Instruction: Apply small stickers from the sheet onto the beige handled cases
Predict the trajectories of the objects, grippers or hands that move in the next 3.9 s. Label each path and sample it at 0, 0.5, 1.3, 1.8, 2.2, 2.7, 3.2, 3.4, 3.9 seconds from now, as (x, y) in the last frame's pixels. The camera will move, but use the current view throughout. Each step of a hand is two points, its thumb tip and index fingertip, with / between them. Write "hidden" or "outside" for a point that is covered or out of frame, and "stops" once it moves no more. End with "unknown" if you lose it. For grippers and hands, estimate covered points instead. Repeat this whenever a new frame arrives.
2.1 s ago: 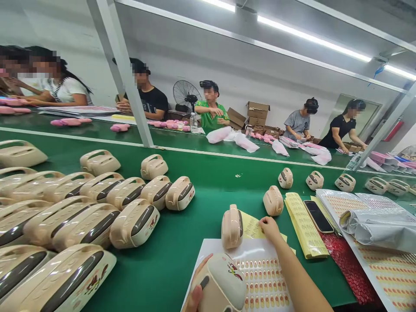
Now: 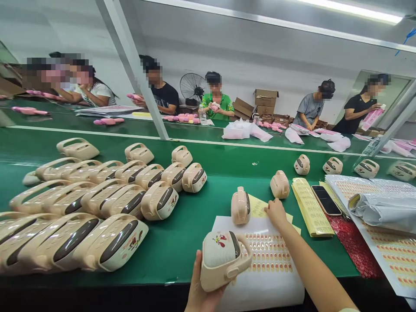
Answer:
beige handled case: (222, 259) (206, 259) (216, 269) (219, 269) (219, 271) (176, 276) (213, 290) (222, 297) (224, 296)
left hand: (200, 249)/(219, 241) (180, 268)/(202, 248) (200, 272)/(211, 251) (200, 272)/(217, 252) (205, 275)/(222, 258) (146, 291)/(158, 260) outside/(200, 264) outside/(219, 268) outside/(220, 268)
right hand: (267, 207)/(266, 209) (235, 282)/(228, 281) (237, 261)/(237, 272) (244, 263)/(236, 255) (236, 266)/(235, 252) (233, 267)/(230, 262) (232, 263)/(235, 271) (224, 272)/(227, 280) (230, 272)/(232, 283)

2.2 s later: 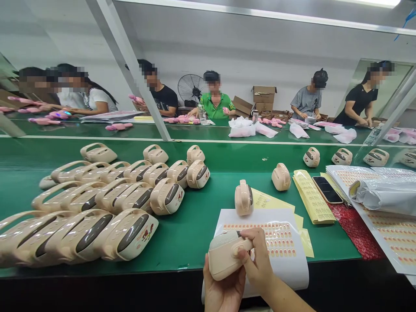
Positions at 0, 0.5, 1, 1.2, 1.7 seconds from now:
beige handled case: (226, 254) (187, 260) (221, 271) (230, 276) (232, 276)
left hand: (213, 258)/(228, 243) (161, 272)/(169, 246) (221, 302)/(208, 249) (225, 302)/(226, 251) (226, 297)/(227, 252)
right hand: (242, 249)/(240, 237) (239, 253)/(236, 248) (238, 246)/(240, 253) (231, 254)/(234, 260) (236, 254)/(238, 263)

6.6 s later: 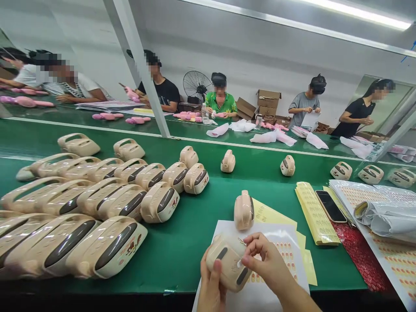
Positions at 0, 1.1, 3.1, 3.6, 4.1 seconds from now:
beige handled case: (229, 263) (240, 265) (280, 165) stops
beige handled case: (228, 161) (228, 161) hidden hidden (224, 259)
left hand: (214, 257)/(212, 244) (211, 264)/(225, 250) unknown
right hand: (242, 257)/(246, 259) (253, 246)/(249, 247) (266, 210)/(265, 209) (265, 217)/(265, 220) (262, 212)/(263, 215)

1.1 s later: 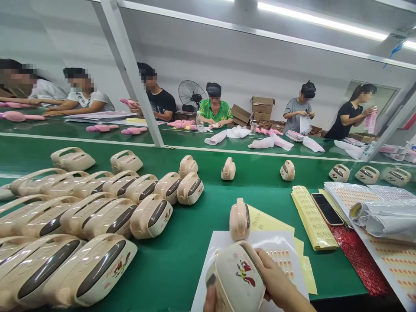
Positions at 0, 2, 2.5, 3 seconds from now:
beige handled case: (237, 277) (275, 170) stops
beige handled case: (228, 169) hidden hidden (217, 274)
right hand: (249, 256)/(246, 257) (262, 217)/(261, 215) (263, 224)/(262, 227) (258, 218)/(260, 221)

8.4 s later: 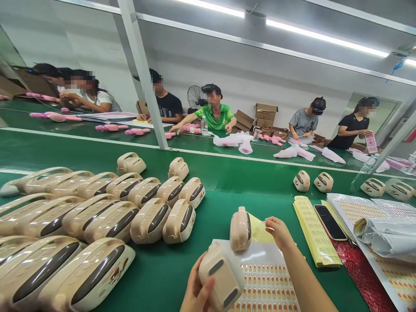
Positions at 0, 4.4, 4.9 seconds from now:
beige handled case: (178, 169) (228, 260) (226, 272)
right hand: (262, 218)/(265, 227) (235, 255)/(235, 227) (262, 229)/(259, 230)

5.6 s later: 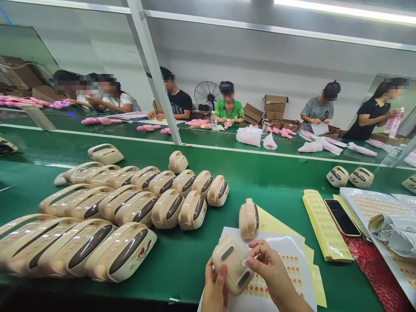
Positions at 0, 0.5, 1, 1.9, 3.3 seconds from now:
beige handled case: (233, 264) (235, 264) (230, 268) (159, 254) hidden
beige handled case: (178, 161) (178, 161) (178, 161) (178, 161) (223, 147)
left hand: (222, 262)/(219, 252) (225, 262)/(220, 253) (235, 291)/(231, 265) (168, 260)/(145, 257) (219, 159)/(219, 154)
right hand: (245, 261)/(247, 264) (245, 262)/(246, 266) (249, 259)/(248, 239) (214, 272)/(215, 244) (272, 213)/(275, 206)

